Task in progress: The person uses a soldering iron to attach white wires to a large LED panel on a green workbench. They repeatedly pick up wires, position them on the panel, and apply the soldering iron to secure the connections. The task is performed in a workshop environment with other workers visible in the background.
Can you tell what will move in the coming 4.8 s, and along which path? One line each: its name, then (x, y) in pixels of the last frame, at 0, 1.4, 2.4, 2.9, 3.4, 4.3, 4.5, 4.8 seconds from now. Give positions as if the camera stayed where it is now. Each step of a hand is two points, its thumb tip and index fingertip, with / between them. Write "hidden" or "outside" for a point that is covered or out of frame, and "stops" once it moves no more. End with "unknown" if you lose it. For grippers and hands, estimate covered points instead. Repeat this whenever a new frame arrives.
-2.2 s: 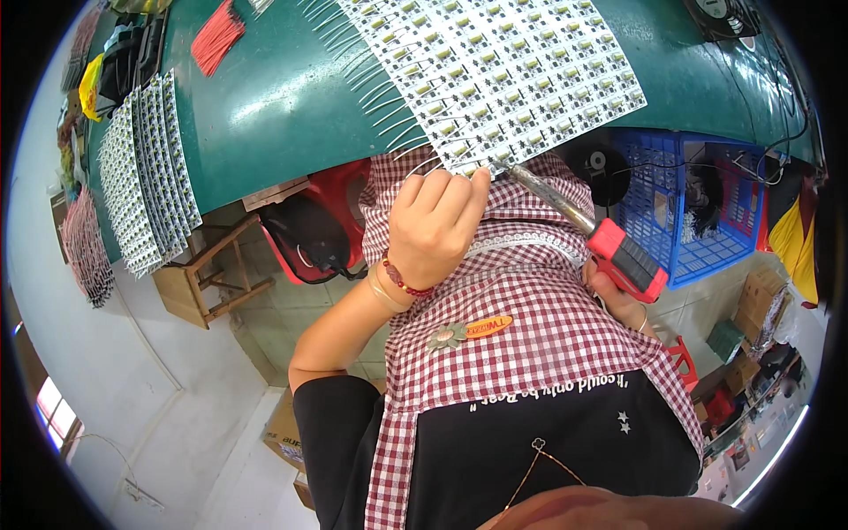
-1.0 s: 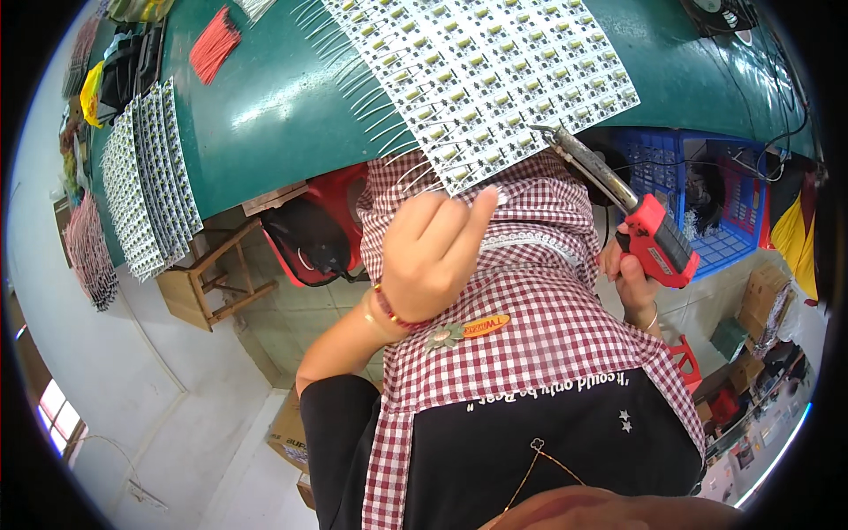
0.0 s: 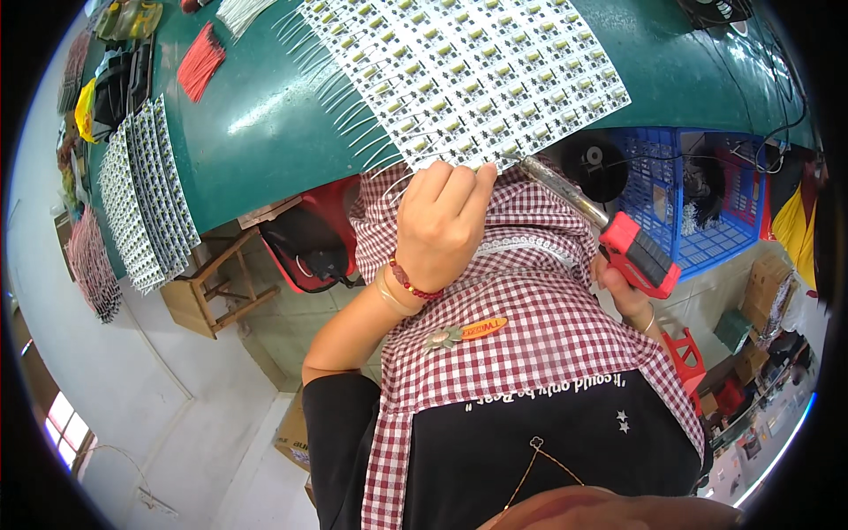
red soldering gun: (632, 248) (629, 252) (673, 203) (751, 217) (799, 202) (631, 149) (575, 155) (549, 178)
small bunch of short white wires: (497, 164) (501, 165) hidden hidden (436, 193) (528, 182) (536, 192) (522, 206)
left hand: (472, 187)/(491, 167) (475, 185)/(492, 169) (462, 183)/(469, 173) (429, 208)/(438, 192) (426, 203)/(433, 194) (525, 188)/(523, 184) (525, 193)/(524, 194) (517, 206)/(511, 214)
right hand: (594, 276)/(596, 263) (593, 279)/(596, 263) (647, 229)/(641, 203) (735, 221)/(728, 194) (787, 193)/(782, 173) (597, 202)/(610, 163) (545, 216)/(559, 159) (530, 230)/(563, 164)

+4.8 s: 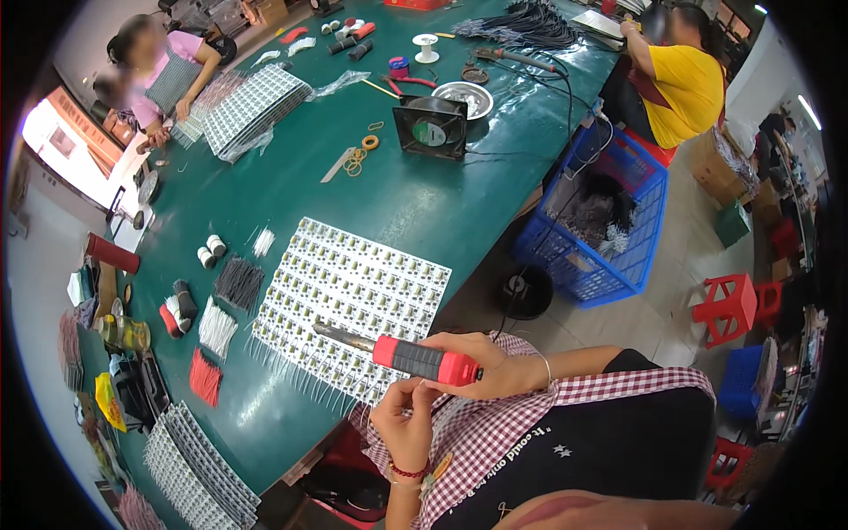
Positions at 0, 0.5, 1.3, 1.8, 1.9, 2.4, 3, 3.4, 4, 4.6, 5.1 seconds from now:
red soldering gun: (416, 359) (409, 361) (398, 362) (399, 372) (403, 366) (418, 344) (455, 288) (475, 174) (467, 190) (462, 226) (458, 255)
small bunch of short white wires: (420, 382) (418, 384) (410, 385) (407, 394) (408, 388) (412, 384) (402, 383) hidden hidden hidden hidden
left hand: (423, 383)/(425, 388) (418, 386)/(412, 390) (416, 387)/(409, 390) (409, 392)/(406, 394) (412, 392)/(408, 394) (412, 390)/(410, 389) (399, 392)/(396, 387) (407, 386)/(405, 386) (544, 415)/(529, 402) (593, 473)/(594, 464) (572, 471)/(573, 466)
right hand: (432, 390)/(415, 348) (429, 390)/(408, 351) (426, 386)/(402, 352) (425, 386)/(401, 356) (425, 387)/(402, 355) (419, 382)/(412, 363) (444, 329)/(438, 313) (478, 192)/(459, 192) (463, 196)/(446, 194) (449, 193)/(433, 190) (448, 193)/(432, 190)

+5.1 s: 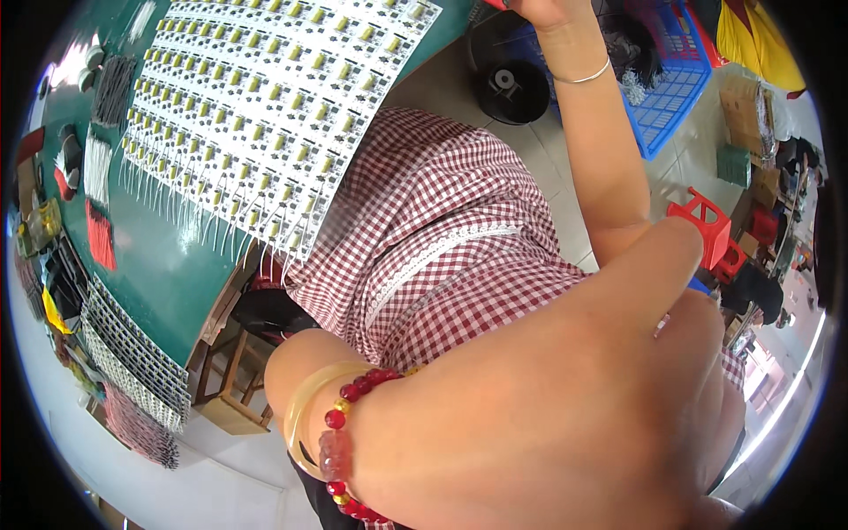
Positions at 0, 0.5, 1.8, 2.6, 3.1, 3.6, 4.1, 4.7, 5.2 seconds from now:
red soldering gun: (498, 4) outside (535, 17) (548, 155) (558, 162) (567, 166) (552, 156) (541, 161) (541, 164)
small bunch of short white wires: hidden (465, 210) (294, 210) (317, 169) (318, 171) (317, 169) (306, 171) (314, 165) (311, 165)
left hand: (594, 434)/(599, 429) (435, 220)/(440, 221) (302, 233)/(293, 223) (309, 207)/(312, 178) (309, 206)/(313, 179) (308, 203)/(312, 177) (303, 206)/(298, 183) (310, 201)/(306, 176) (312, 201)/(304, 177)
right hand: outside outside (516, 77)/(472, 39) (526, 207)/(514, 198) (531, 218)/(522, 206) (532, 223)/(525, 221) (524, 214)/(511, 204) (519, 216)/(512, 198) (522, 217)/(513, 195)

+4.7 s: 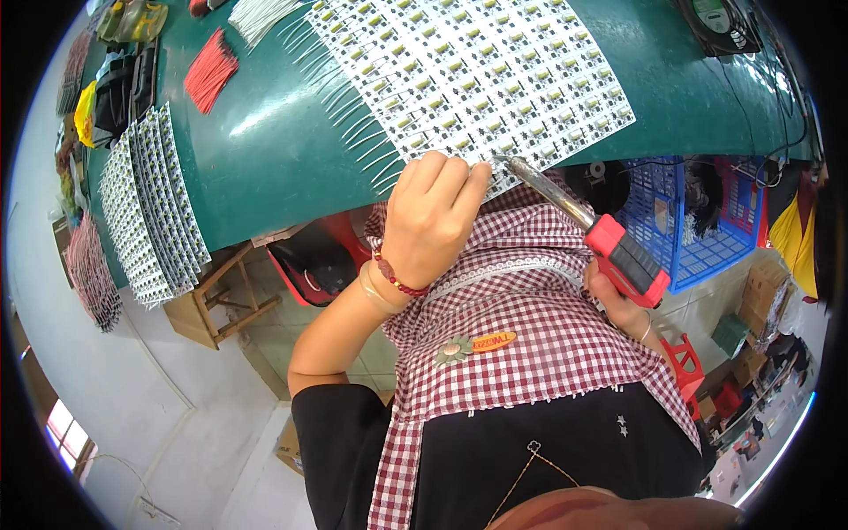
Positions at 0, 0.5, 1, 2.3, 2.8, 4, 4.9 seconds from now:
red soldering gun: (620, 253) (618, 255) (627, 254) (618, 257) (623, 256) (629, 242) (635, 241)
small bunch of short white wires: (492, 163) (490, 162) (489, 163) (486, 151) (485, 150) (481, 145) (480, 145)
left hand: (466, 187)/(483, 168) (469, 188)/(481, 167) (462, 185)/(478, 171) (460, 174)/(477, 154) stops
right hand: (584, 284)/(586, 269) (584, 286)/(586, 267) (589, 285)/(589, 269) (583, 290)/(584, 273) (587, 286)/(585, 269) (585, 277)/(586, 259) (593, 273)/(589, 248)

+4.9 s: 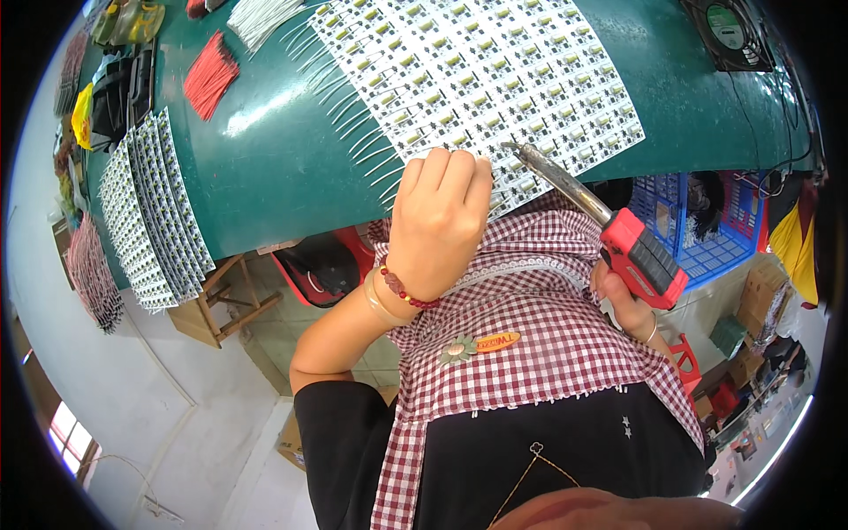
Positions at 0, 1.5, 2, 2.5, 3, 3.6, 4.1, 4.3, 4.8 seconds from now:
small bunch of short white wires: (492, 159) (472, 150) (485, 146) (483, 147) (472, 137) stops
left hand: (472, 186)/(485, 163) (447, 178)/(467, 155) (454, 172)/(476, 151) (457, 169)/(476, 151) (443, 161)/(463, 144) (450, 154)/(470, 137) (451, 158)/(469, 139) (452, 157)/(470, 139) (454, 159)/(463, 145)

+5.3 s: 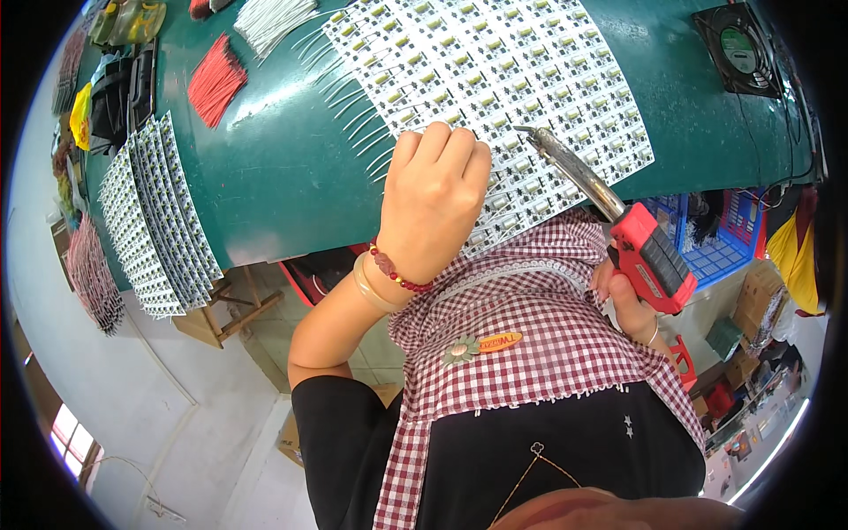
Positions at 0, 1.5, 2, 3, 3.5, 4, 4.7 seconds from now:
red soldering gun: (647, 249) (633, 243) (639, 240) (636, 248) (737, 212) (765, 225) (775, 259)
small bunch of short white wires: (490, 147) (484, 143) (472, 150) (481, 136) hidden hidden hidden
left hand: (464, 170)/(479, 152) (461, 162)/(475, 151) (451, 166)/(463, 155) (458, 152)/(474, 144) (446, 66)/(465, 49) outside outside
right hand: (604, 281)/(598, 278) (597, 269)/(595, 267) (600, 272)/(593, 245) (595, 280)/(590, 245) (718, 230)/(697, 187) (751, 241)/(731, 198) (759, 266)/(749, 221)

